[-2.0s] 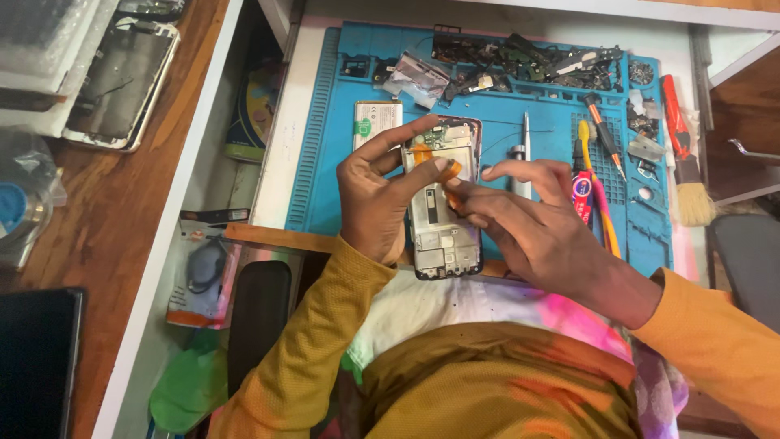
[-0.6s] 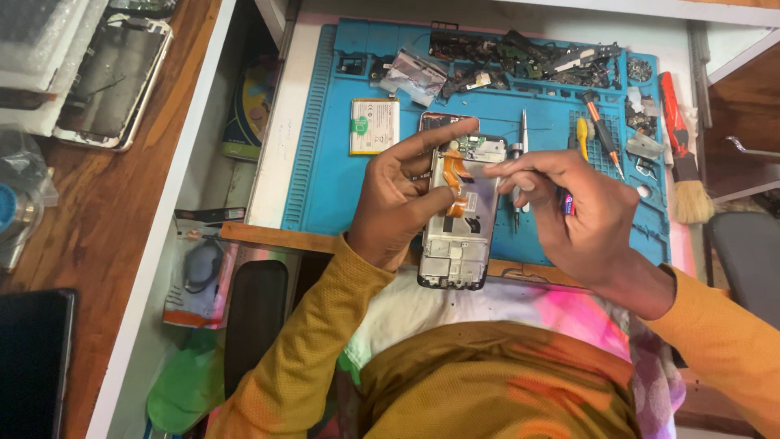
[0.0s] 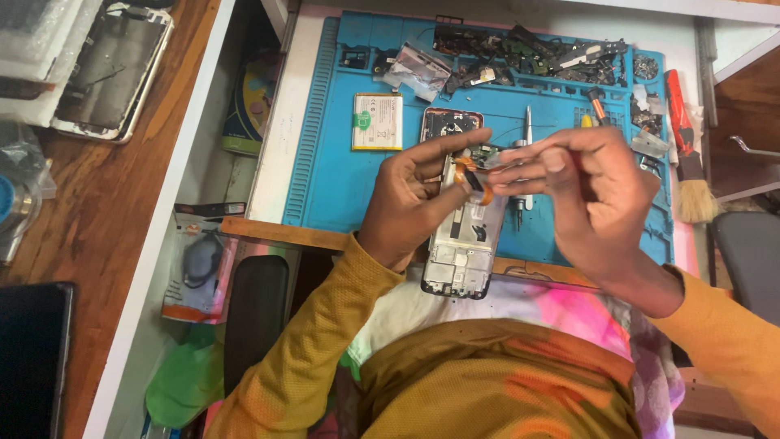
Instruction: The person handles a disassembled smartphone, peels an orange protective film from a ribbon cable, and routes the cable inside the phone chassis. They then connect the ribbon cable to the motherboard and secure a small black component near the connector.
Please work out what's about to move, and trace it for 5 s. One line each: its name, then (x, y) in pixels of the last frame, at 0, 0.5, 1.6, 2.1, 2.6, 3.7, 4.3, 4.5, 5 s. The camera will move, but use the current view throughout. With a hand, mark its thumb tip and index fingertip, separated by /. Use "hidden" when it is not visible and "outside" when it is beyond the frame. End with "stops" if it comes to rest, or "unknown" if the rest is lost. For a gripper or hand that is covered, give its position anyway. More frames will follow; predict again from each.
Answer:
smartphone chassis with screen: (466, 223) (458, 221) (458, 219) (453, 211) (452, 210) (446, 222) (446, 210) stops
orange ribbon cable: (475, 179) (463, 178) (463, 180) (458, 177) (458, 176) (457, 187) (457, 183) (456, 182) (451, 180)
left hand: (466, 193)/(482, 134) (458, 174)/(469, 133) (449, 166)/(458, 124) (445, 159)/(451, 115) (444, 160)/(449, 115) (458, 207)/(465, 123) (439, 195)/(458, 128) (436, 191)/(454, 126) (445, 177)/(444, 123)
right hand: (550, 153)/(545, 144) (515, 190)/(506, 176) (492, 205)/(490, 196) (493, 199)/(485, 195) (489, 199)/(483, 193) (487, 198)/(482, 192) (464, 235)/(468, 211) (464, 237)/(467, 211) (471, 225)/(468, 205)

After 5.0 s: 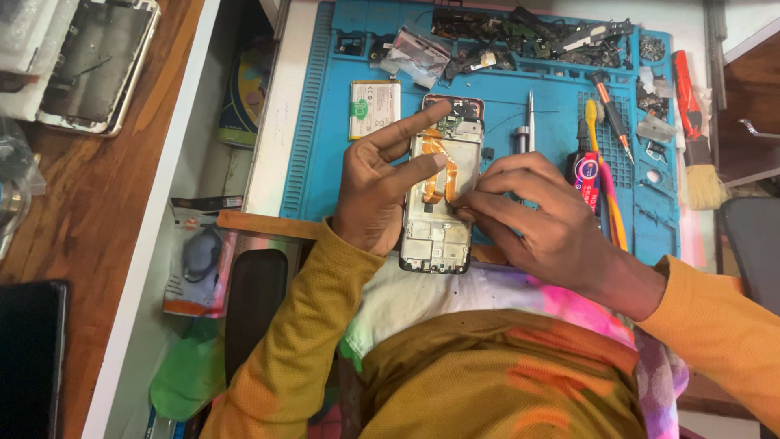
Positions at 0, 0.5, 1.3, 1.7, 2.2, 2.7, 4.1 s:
smartphone chassis with screen: (441, 198) (440, 199) (470, 190) (470, 188) (468, 186) (475, 191) (445, 191)
orange ribbon cable: (450, 171) (446, 175) (477, 161) (476, 162) (475, 163) (481, 167) (450, 170)
left hand: (444, 167)/(442, 111) (455, 166)/(436, 105) (487, 193)/(466, 92) (493, 211)/(468, 90) (473, 180)/(466, 90) (496, 205)/(470, 100) (441, 148)/(420, 89)
right hand: (470, 217)/(468, 197) (464, 226)/(464, 195) (509, 161)/(497, 118) (509, 158)/(498, 116) (505, 160)/(493, 115) (507, 162)/(502, 117) (470, 232)/(472, 194)

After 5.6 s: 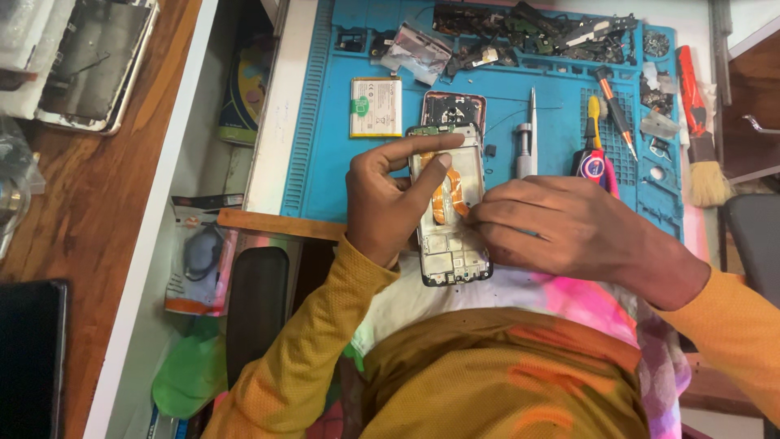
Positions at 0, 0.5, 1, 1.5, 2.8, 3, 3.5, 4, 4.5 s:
smartphone chassis with screen: (448, 205) (454, 206) (451, 196) (459, 195) (471, 181) (467, 183) (466, 197) (461, 206) (465, 206)
orange ribbon cable: (455, 183) (458, 181) (456, 175) (460, 166) (471, 159) (468, 159) (466, 175) (466, 180) (468, 173)
left hand: (446, 160)/(454, 136) (467, 182)/(459, 130) (462, 174)/(458, 131) (475, 185)/(464, 122) (454, 158)/(431, 74) (442, 153)/(430, 82) (444, 162)/(438, 94) (442, 160)/(452, 95) (454, 158)/(456, 97)
right hand: (500, 248)/(498, 230) (497, 246)/(499, 230) (482, 206)/(490, 186) (494, 178)/(489, 130) (489, 208)/(498, 135) (474, 219)/(473, 196) (490, 215)/(489, 203) (481, 235)/(476, 220) (472, 229)/(469, 214)

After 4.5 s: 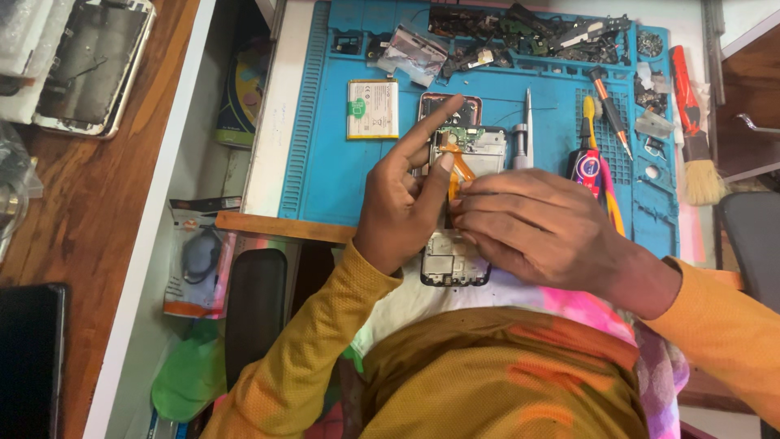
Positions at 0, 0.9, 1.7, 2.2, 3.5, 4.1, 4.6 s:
smartphone chassis with screen: (462, 207) (472, 211) (477, 212) (479, 208) (479, 152) (483, 229) (469, 213)
orange ribbon cable: (464, 174) (478, 187) (483, 185) (486, 181) (466, 172) (487, 257) (478, 239)
left hand: (450, 159)/(451, 99) (462, 169)/(452, 82) (469, 197)/(468, 100) (486, 223)/(471, 96) (480, 187)/(433, 121) (490, 241)/(488, 190) (483, 210)/(477, 154)
right hand: (468, 229)/(465, 215) (503, 164)/(481, 132) (507, 161)/(486, 127) (508, 158)/(492, 118) (556, 147)/(542, 134) (514, 175)/(499, 148) (516, 195)/(494, 119)

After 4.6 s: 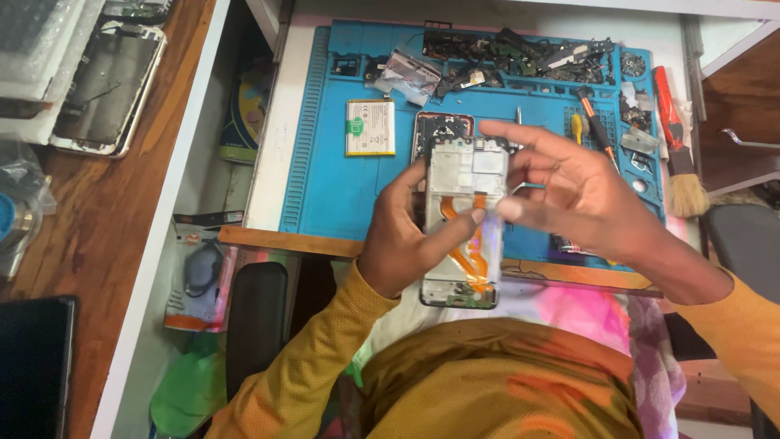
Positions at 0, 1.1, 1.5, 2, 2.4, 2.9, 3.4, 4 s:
smartphone chassis with screen: (466, 223) (330, 153) (357, 168) (389, 180) (388, 180) (397, 187) (412, 206) (407, 198)
orange ribbon cable: (475, 248) (348, 161) (378, 178) (403, 201) (404, 198) (410, 209) (423, 230) (423, 217)
small black component: hidden (442, 211) (442, 211) (454, 196) (464, 184) (476, 169) (486, 164) (470, 186)
left hand: (479, 220)/(472, 168) (306, 122)/(334, 100) (348, 136)/(364, 113) (394, 151)/(373, 110) (384, 145)/(369, 107) (415, 166)/(372, 103) (451, 188)/(424, 123) (464, 201)/(447, 187)
right hand: (510, 206)/(488, 135) (491, 184)/(486, 161) (451, 222)/(453, 207) (444, 223)/(450, 207) (454, 224)/(455, 203) (489, 157)/(481, 163) (501, 162)/(488, 150) (500, 182)/(487, 168)

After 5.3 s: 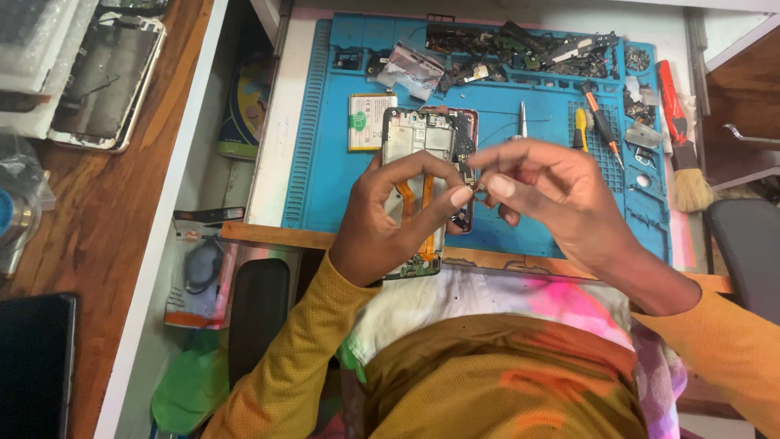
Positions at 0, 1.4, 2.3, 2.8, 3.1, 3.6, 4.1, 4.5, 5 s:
smartphone chassis with screen: (413, 193) (464, 234) stops
small black component: (475, 187) (478, 209) (481, 206) (480, 203) (478, 205) (476, 206) (474, 206) (480, 205) (486, 210)
left hand: (466, 198)/(462, 194) (447, 179)/(467, 129) (462, 183)/(483, 140) (465, 187)/(480, 142) (462, 188)/(477, 145) (463, 190)/(471, 144) (461, 192)/(470, 144) (463, 197)/(469, 145) (480, 209)/(476, 153)
right hand: (498, 187)/(479, 166) (502, 205)/(485, 199) (499, 207)/(494, 204) (495, 216)/(492, 193) (492, 220)/(492, 182) (493, 217)/(488, 195) (488, 217)/(484, 190) (495, 217)/(491, 198) (497, 220)/(490, 209)

